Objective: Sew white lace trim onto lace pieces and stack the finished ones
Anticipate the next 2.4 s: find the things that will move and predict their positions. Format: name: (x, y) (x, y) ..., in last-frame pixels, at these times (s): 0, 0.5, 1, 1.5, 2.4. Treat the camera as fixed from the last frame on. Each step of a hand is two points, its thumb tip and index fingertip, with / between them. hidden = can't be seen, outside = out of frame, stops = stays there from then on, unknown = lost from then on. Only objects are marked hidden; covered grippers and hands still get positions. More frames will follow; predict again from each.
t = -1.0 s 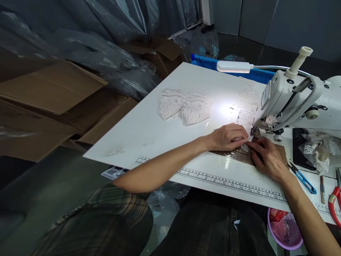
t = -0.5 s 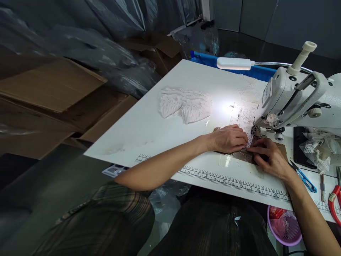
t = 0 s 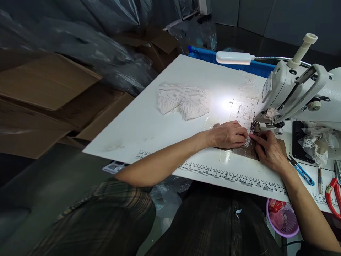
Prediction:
white lace piece: (245, 124) (246, 122) (244, 119) (244, 116) (242, 113)
left hand: (245, 142)/(242, 144) (242, 148)/(238, 146) (241, 149)/(242, 142) (242, 147)/(244, 138) (245, 145)/(247, 132)
right hand: (256, 143)/(248, 135) (255, 144)/(247, 137) (255, 141)/(248, 132) (255, 142)/(247, 133) (268, 127)/(260, 133)

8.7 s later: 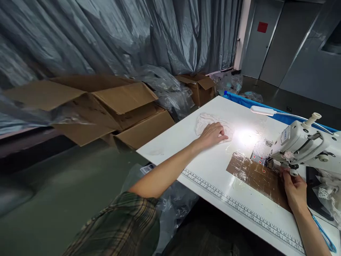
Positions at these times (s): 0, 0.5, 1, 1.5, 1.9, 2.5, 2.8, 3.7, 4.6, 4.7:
white lace piece: (216, 127) (233, 137) (247, 195) (261, 178) (260, 180) (248, 177) (250, 175) stops
left hand: (226, 136)/(222, 136) (236, 137)/(231, 142) (259, 184)/(260, 172) (253, 166)/(256, 158) (262, 165)/(257, 168) (249, 173)/(250, 160) (252, 171)/(251, 155) (252, 171)/(252, 156) (254, 170)/(252, 156) (253, 168)/(251, 155)
right hand: (281, 168)/(279, 169) (268, 183)/(266, 178) (249, 208)/(258, 219) (274, 172)/(278, 176) (272, 174)/(275, 173) (270, 176)/(264, 169) (263, 178)/(260, 166) (268, 182)/(259, 170) (266, 187)/(255, 180) (266, 187)/(255, 180)

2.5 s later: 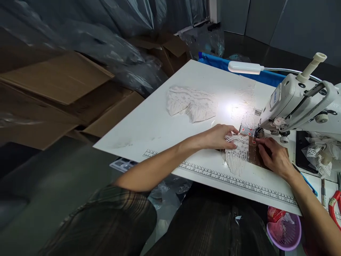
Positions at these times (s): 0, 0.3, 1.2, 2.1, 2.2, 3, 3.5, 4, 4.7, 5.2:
white lace piece: (238, 151) (239, 148) (241, 147) (240, 148) (239, 148) (242, 149) (243, 149) (244, 150) (244, 148) (245, 146)
left hand: (238, 148)/(238, 134) (241, 144)/(240, 128) (241, 145)/(240, 130) (242, 144)/(240, 129) (241, 141)/(239, 128) (244, 144)/(244, 144) (246, 157)/(249, 145) (248, 156)/(248, 141) (250, 145)/(253, 138) (250, 144)/(256, 138)
right hand: (259, 146)/(254, 140) (253, 149)/(250, 138) (257, 152)/(249, 143) (256, 157)/(245, 152) (256, 157)/(245, 152) (256, 158)/(245, 151) (255, 159)/(245, 152) (255, 158)/(246, 150) (255, 154)/(249, 145) (256, 151)/(250, 145)

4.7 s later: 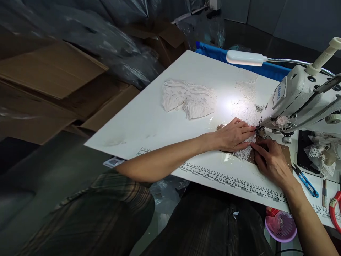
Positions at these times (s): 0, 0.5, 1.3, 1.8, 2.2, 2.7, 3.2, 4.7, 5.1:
white lace piece: (244, 146) (245, 144) (246, 142) (248, 138) (249, 137) (250, 134) (251, 132) (250, 132) (250, 129)
left hand: (250, 144)/(254, 136) (250, 143)/(257, 136) (249, 143)/(253, 141) (252, 139)/(255, 134) (252, 129)/(253, 123) (248, 147)/(245, 146) (248, 140)/(248, 143) (249, 146)/(246, 149) (249, 147)/(251, 146)
right hand: (255, 152)/(249, 144) (256, 150)/(250, 143) (257, 151)/(250, 142) (256, 147)/(253, 136) (261, 147)/(260, 133) (267, 146)/(265, 134) (266, 145)/(261, 138) (260, 149)/(250, 142) (261, 150)/(250, 143)

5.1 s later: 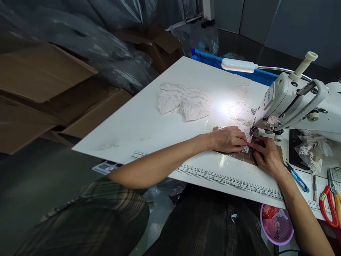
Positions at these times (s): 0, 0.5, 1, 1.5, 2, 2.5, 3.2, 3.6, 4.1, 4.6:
white lace piece: (245, 131) (244, 129) (244, 127) (245, 127) (245, 127) (244, 128) (244, 123) (243, 121) (243, 117) (243, 115)
left hand: (244, 148)/(246, 147) (245, 146)/(244, 145) (246, 143)/(243, 145) (247, 139)/(246, 142) (246, 145)/(243, 147) (246, 144)/(242, 148) (241, 153)/(243, 150) (242, 151)/(244, 143) (243, 149)/(247, 138) (244, 149)/(248, 135)
right hand: (255, 150)/(245, 144) (254, 148)/(246, 141) (262, 145)/(256, 139) (253, 153)/(243, 148) (255, 152)/(246, 146) (256, 150)/(247, 142) (254, 150)/(247, 142) (254, 146)/(248, 137) (255, 146)/(249, 137) (266, 131)/(260, 139)

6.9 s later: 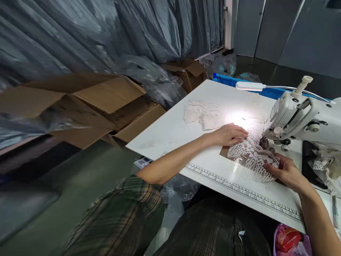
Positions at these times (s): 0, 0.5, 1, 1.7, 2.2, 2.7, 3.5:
white lace piece: (253, 158) (262, 160) (246, 157) (244, 153) stops
left hand: (243, 139)/(247, 138) (247, 158)/(250, 154) (252, 148)/(253, 140) (244, 149)/(243, 136) (247, 150)/(243, 135) (245, 151)/(243, 135) (244, 150)/(243, 134)

